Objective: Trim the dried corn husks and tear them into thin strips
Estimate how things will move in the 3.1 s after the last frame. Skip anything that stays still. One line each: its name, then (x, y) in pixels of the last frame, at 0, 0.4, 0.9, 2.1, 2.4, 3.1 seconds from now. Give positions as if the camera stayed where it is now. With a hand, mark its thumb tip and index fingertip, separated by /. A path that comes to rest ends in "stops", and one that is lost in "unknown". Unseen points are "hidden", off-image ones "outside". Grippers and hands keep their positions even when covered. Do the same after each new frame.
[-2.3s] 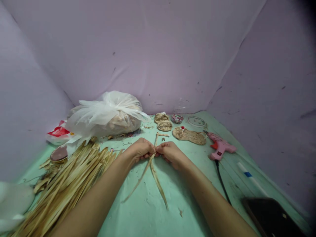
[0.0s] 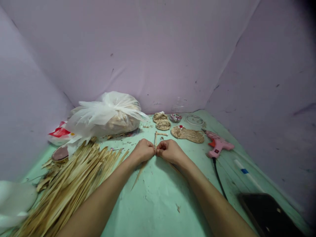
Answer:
right hand: (159, 153)/(156, 153) (160, 153)/(158, 154) (154, 158)/(152, 159) (154, 151)/(154, 154) (153, 148)/(154, 153) (156, 154)/(156, 155)

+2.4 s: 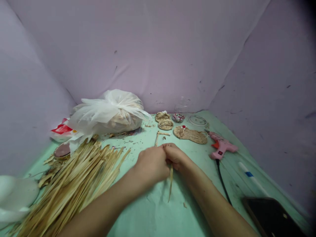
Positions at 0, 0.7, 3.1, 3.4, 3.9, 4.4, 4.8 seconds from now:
braided corn husk cord: (156, 144) (155, 151) stops
left hand: (161, 160)/(162, 159) (155, 153)/(156, 155) (156, 152)/(155, 152) (154, 154)/(151, 156) (147, 154)/(148, 155) (105, 162)/(106, 161) (111, 171)/(110, 176)
right hand: (155, 148)/(156, 153) (157, 154)/(157, 155) (172, 147)/(172, 147) (153, 151)/(151, 155) (154, 153)/(155, 156) stops

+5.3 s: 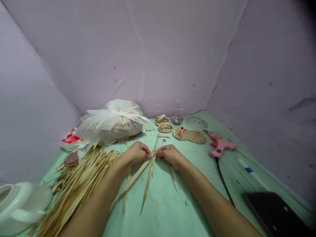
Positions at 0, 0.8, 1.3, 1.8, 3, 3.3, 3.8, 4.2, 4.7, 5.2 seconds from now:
long corn husk strip: (133, 179) (137, 179) (155, 180) (175, 182) hidden hidden hidden hidden hidden hidden
right hand: (157, 155)/(156, 156) (156, 155)/(154, 156) (157, 155)/(157, 156) (155, 153)/(156, 156) (158, 155)/(156, 157) (161, 155)/(160, 158) (154, 165)/(151, 165) (159, 150)/(158, 153) (156, 156)/(157, 157) (156, 157)/(158, 156)

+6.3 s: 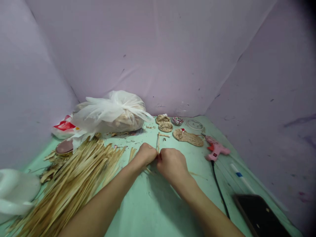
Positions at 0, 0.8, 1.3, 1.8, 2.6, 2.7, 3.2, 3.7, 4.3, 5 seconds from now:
thin corn husk strip: (131, 157) (131, 157) (131, 157) (131, 157) (131, 157) (131, 157) (131, 157) (131, 157) (126, 177) (132, 181)
right hand: (161, 159)/(160, 160) (167, 149)/(166, 151) (158, 156)/(160, 157) (154, 150)/(153, 153) (159, 157)/(158, 159) (160, 158)/(158, 158) (159, 160)/(157, 161) (165, 147)/(163, 150) (157, 156)/(157, 158) (157, 156)/(156, 158)

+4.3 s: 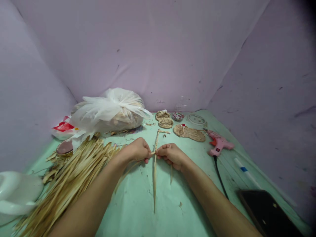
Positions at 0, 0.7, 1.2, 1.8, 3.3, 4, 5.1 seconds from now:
thin corn husk strip: (123, 176) (131, 180) (152, 177) (177, 174) hidden hidden hidden
right hand: (156, 154)/(157, 155) (156, 154)/(155, 155) (157, 155)/(156, 154) (159, 156)/(157, 159) (156, 155)/(157, 158) (157, 155)/(155, 154) (160, 159)/(157, 159)

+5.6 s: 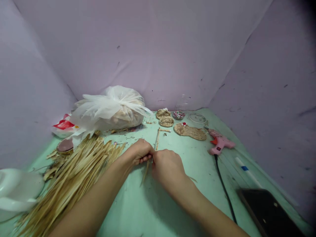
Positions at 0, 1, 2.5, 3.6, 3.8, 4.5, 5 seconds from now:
braided corn husk cord: (155, 149) (152, 155) (152, 154) (154, 155) (153, 155) (156, 147) (155, 155)
pale corn husk strip: hidden hidden (122, 150) (133, 181) (132, 180) (160, 184) (181, 187)
left hand: (153, 156)/(153, 156) (148, 156)/(147, 157) (131, 145)/(127, 148) (154, 157)/(152, 164) (151, 157)/(149, 164) unknown
right hand: (156, 164)/(152, 164) (155, 157)/(155, 159) (155, 156)/(155, 158) (156, 157)/(155, 160) (156, 157)/(155, 159) (159, 157)/(158, 156) (156, 155)/(157, 157)

